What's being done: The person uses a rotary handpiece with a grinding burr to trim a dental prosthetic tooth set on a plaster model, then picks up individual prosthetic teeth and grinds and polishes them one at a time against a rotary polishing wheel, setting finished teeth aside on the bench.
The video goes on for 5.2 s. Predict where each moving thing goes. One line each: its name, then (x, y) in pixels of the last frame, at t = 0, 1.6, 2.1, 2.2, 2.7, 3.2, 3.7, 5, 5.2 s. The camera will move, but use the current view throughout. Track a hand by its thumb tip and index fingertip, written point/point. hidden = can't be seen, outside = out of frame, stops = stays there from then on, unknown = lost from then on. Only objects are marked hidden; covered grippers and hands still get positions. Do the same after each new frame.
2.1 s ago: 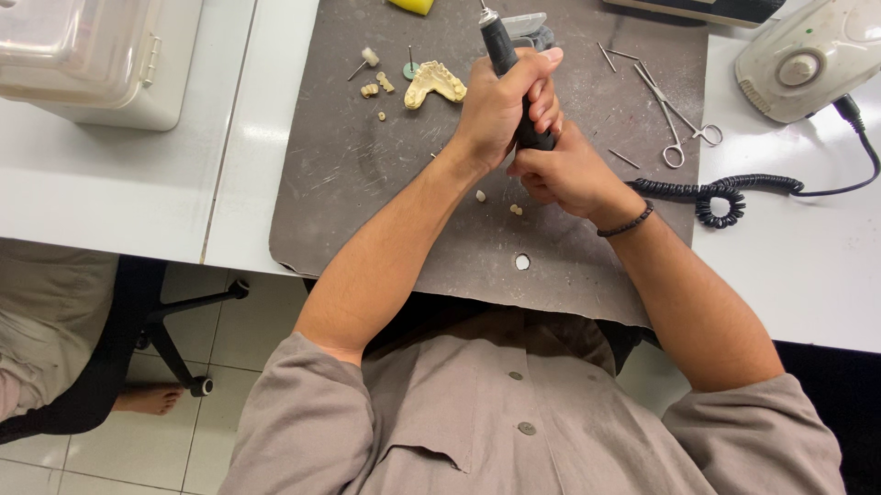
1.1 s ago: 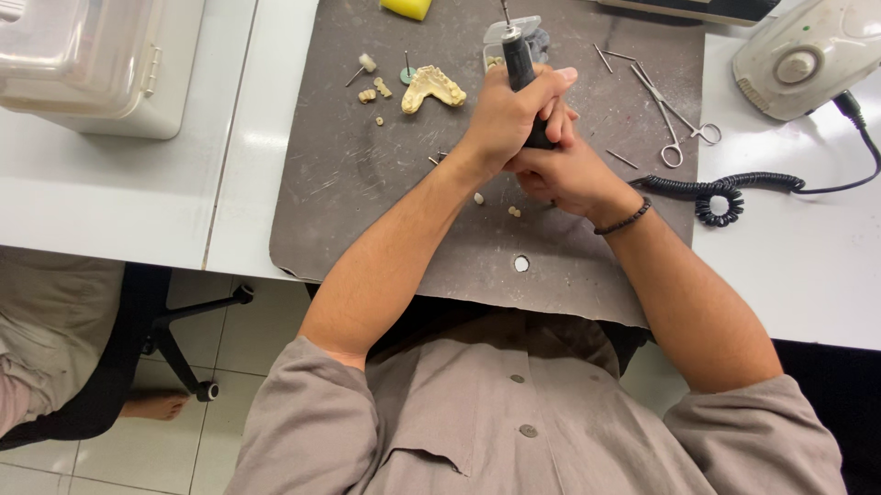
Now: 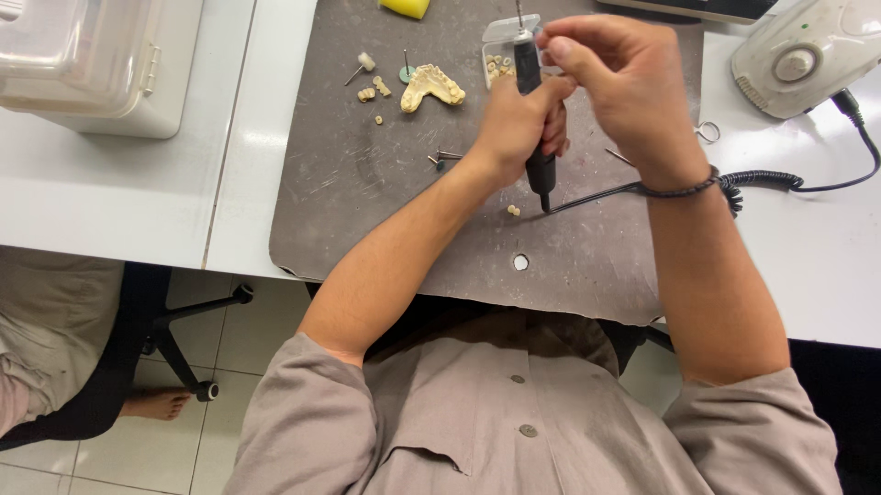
black rotary handpiece: (534, 113) (552, 148) (481, 84) (472, 76) (394, 68) (452, 84) (497, 105) (527, 121) (527, 121)
thin metal burr: (519, 12) hidden (606, 84) stops
left hand: (567, 76)/(545, 113) (594, 120)/(569, 145) (503, 26)/(477, 68) (486, 16)/(463, 60) outside/(359, 45) (458, 11)/(438, 56) (533, 65)/(497, 99) (571, 104)/(547, 129) (570, 105)/(548, 131)

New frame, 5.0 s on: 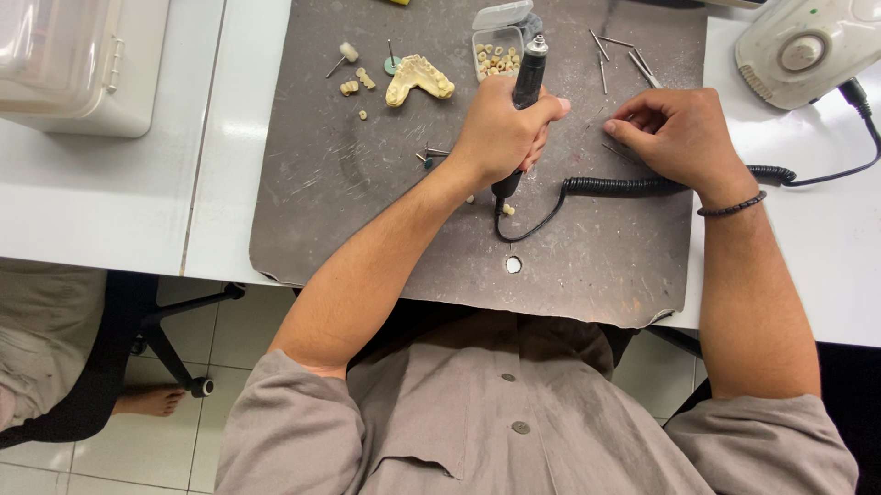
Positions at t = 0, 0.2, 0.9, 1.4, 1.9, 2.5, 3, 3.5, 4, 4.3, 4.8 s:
black rotary handpiece: (519, 121) (519, 121) (512, 129) (433, 85) (626, 338) (597, 379) (600, 365) (603, 364) (601, 365) (616, 301) (613, 261)
green polishing wheel: (392, 65) (392, 65) (392, 65) (392, 65) (392, 65) (392, 65) (392, 65) (392, 65) (390, 19) outside (740, 143)
thin metal burr: (613, 150) (613, 150) (613, 150) (616, 152) (617, 142) (619, 131) (630, 108) (618, 106) (606, 103) stops
left hand: (565, 103)/(540, 130) (564, 104)/(541, 132) (559, 113)/(530, 136) (453, 20)/(413, 76) (659, 373)/(622, 360) (613, 401)/(597, 399) (641, 397)/(601, 396) (647, 403)/(596, 395) (635, 417)/(585, 385) (673, 315)/(640, 320) (662, 270)/(623, 273)
right hand: (611, 127)/(619, 119) (613, 115)/(622, 106) (623, 46)/(625, 20) (624, 163)/(622, 142) (624, 155)/(621, 139) (627, 145)/(630, 138) (621, 110)/(629, 111) (528, 119)/(527, 97) (413, 10)/outside (641, 3)/(638, 15) (709, 169)/(740, 133)

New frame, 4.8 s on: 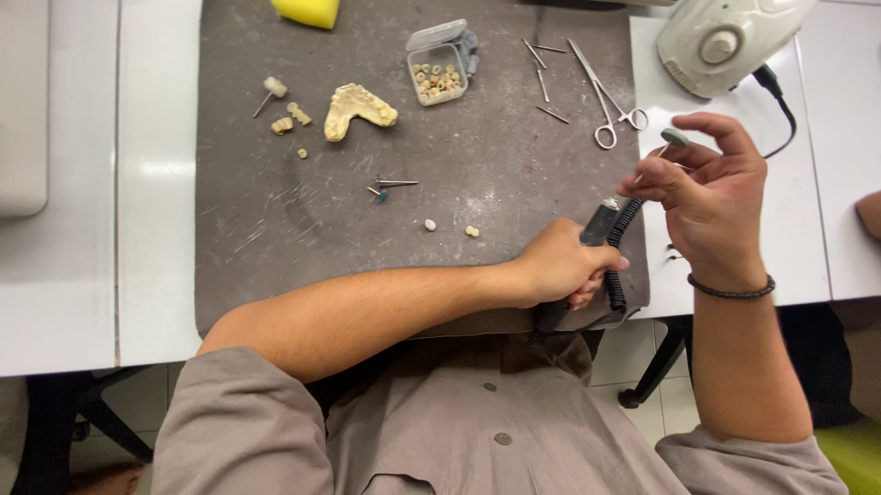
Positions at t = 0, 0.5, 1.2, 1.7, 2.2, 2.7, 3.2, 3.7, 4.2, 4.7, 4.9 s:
black rotary handpiece: (578, 261) (574, 264) (571, 265) (571, 266) (570, 257) (560, 167) (587, 224) (602, 256) (587, 263) (599, 269) (584, 211)
green polishing wheel: (674, 138) (650, 157) (634, 157) (634, 155) (618, 171) (568, 48) (602, 149) (665, 229) (643, 235) (661, 273) (575, 136)
left hand: (624, 263)/(590, 271) (621, 264)/(585, 277) (618, 263)/(583, 275) (614, 261)/(605, 257) (619, 246)/(616, 238) (618, 143)/(588, 193) (655, 211)/(605, 234) (668, 271)/(643, 254) (658, 280)/(630, 278) (672, 297)/(646, 269) (651, 197)/(618, 222)
right hand: (652, 165)/(674, 128) (627, 180)/(641, 146) (627, 183)/(626, 151) (591, 236)/(629, 147) (589, 222)/(621, 150) (550, 249)/(554, 217) (541, 244)/(552, 228) (547, 268)/(567, 221) (548, 277)/(566, 250) (548, 274)/(569, 242) (647, 172)/(681, 131)

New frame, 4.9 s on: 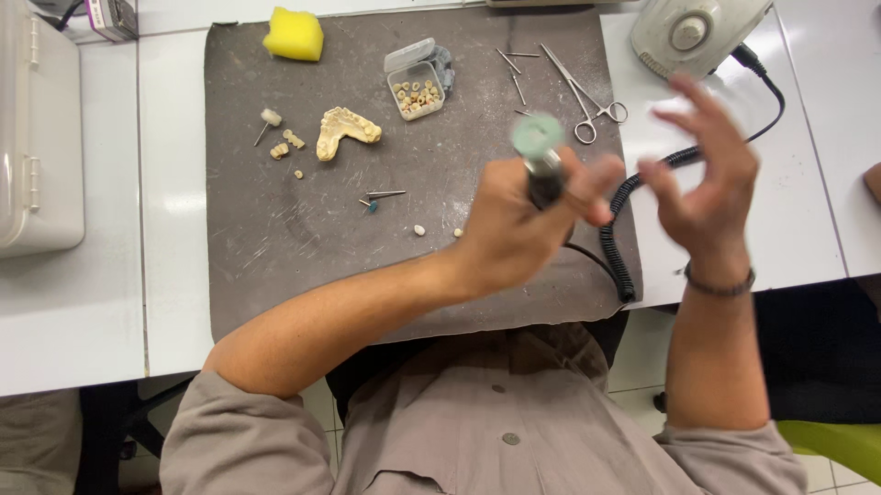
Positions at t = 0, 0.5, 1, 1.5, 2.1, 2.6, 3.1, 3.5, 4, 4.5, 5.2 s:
black rotary handpiece: (551, 203) (486, 215) (495, 196) (689, 107) (633, 87) (746, 53) (708, 61) (764, 52) (745, 65) (604, 116) (756, 74)
green polishing wheel: (535, 133) (468, 109) (459, 96) (621, 5) (539, 53) (588, 27) (639, 0) (608, 28) (570, 61) (534, 92) (710, 10)
small ivory prosthetic tooth piece: (457, 232) (457, 232) (457, 232) (457, 232) hidden hidden (434, 137) (437, 145) (436, 145) (445, 151) (455, 166)
left hand: (608, 184)/(589, 212) (520, 176)/(497, 208) (514, 150)/(519, 186) (454, 235)/(454, 194) (452, 175)/(454, 169) (412, 139)/(417, 122) (425, 149)/(430, 121) (429, 155)/(438, 138) (430, 158)/(436, 140) (439, 162)/(446, 146) (450, 180)/(449, 163)
right hand: (631, 163)/(659, 120) (661, 102)/(704, 44) (588, 180)/(598, 125) (639, 99)/(658, 58) (590, 72)/(592, 69) (695, 61)/(718, 32) (661, 51)/(675, 42) (742, 47)/(740, 40) (700, 60)/(716, 54) (547, 113)/(569, 111) (728, 73)/(723, 36)

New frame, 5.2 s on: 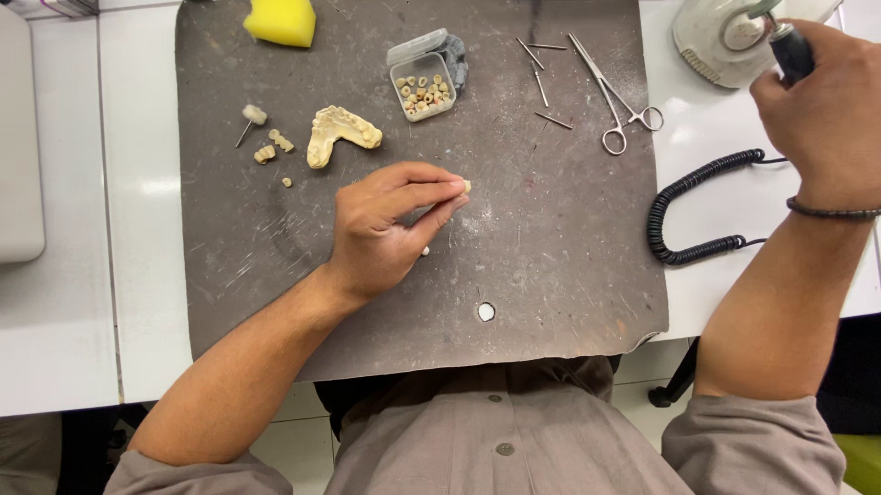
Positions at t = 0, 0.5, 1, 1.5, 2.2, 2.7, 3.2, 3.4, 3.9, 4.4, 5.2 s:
black rotary handpiece: (809, 85) (757, 83) (573, 191) (565, 208) (573, 211) (569, 215) (577, 204) (575, 202) (573, 216) (571, 222) (571, 212)
green polishing wheel: (764, 7) (706, 24) (508, 206) (520, 249) (543, 257) (539, 265) (545, 235) (538, 230) (545, 263) (553, 282) (541, 253)
small ivory prosthetic tooth piece: (465, 186) (460, 177) (469, 187) (482, 200) (489, 207) (490, 211) (467, 190) (469, 196) (491, 213) (494, 221) (490, 212)
left hand: (459, 203)/(460, 186) (456, 190)/(455, 179) (463, 203)/(465, 190) (473, 215)/(476, 197) (476, 219)/(486, 206) (473, 215)/(483, 210) (446, 187)/(465, 190) (450, 193)/(466, 192) (478, 231)/(478, 212) (477, 241)/(482, 225) (479, 230)/(482, 220)
right hand: (775, 81)/(776, 39) (678, 78)/(714, 50) (507, 203)/(511, 183) (489, 214)/(494, 195) (496, 219)/(503, 195) (495, 221)/(502, 201) (514, 212)/(529, 193) (512, 210)/(528, 193) (497, 221)/(505, 196) (510, 227)/(502, 212) (506, 226)/(510, 206)

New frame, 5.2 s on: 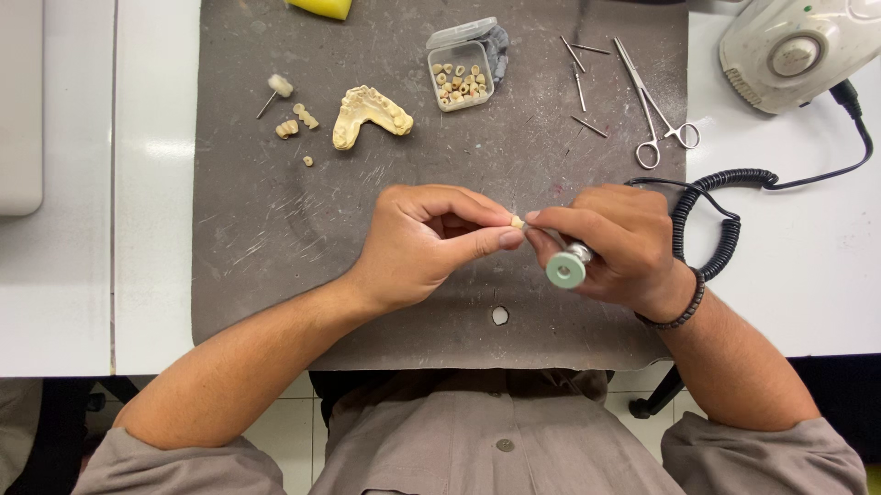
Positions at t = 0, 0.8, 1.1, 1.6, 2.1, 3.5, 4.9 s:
black rotary handpiece: (603, 231) (610, 221) (604, 223) (601, 223) (604, 221) (622, 226) (605, 234)
green polishing wheel: (566, 269) (563, 238) (549, 236) (547, 237) (553, 233) (588, 248) (565, 257)
small ivory prosthetic tooth piece: (518, 221) (527, 244) (524, 240) (522, 240) (523, 238) (539, 252) (540, 254)
left hand: (506, 239)/(510, 229) (515, 267)/(514, 249) (515, 264)/(515, 245) (512, 262)/(513, 245) (513, 262)/(513, 243) (519, 255)/(527, 249) (517, 257)/(523, 249)
right hand: (531, 237)/(540, 217) (509, 280)/(585, 238) (506, 279)/(585, 244) (506, 276)/(581, 242) (507, 274)/(578, 242) (523, 286)/(596, 244) (512, 283)/(582, 251)

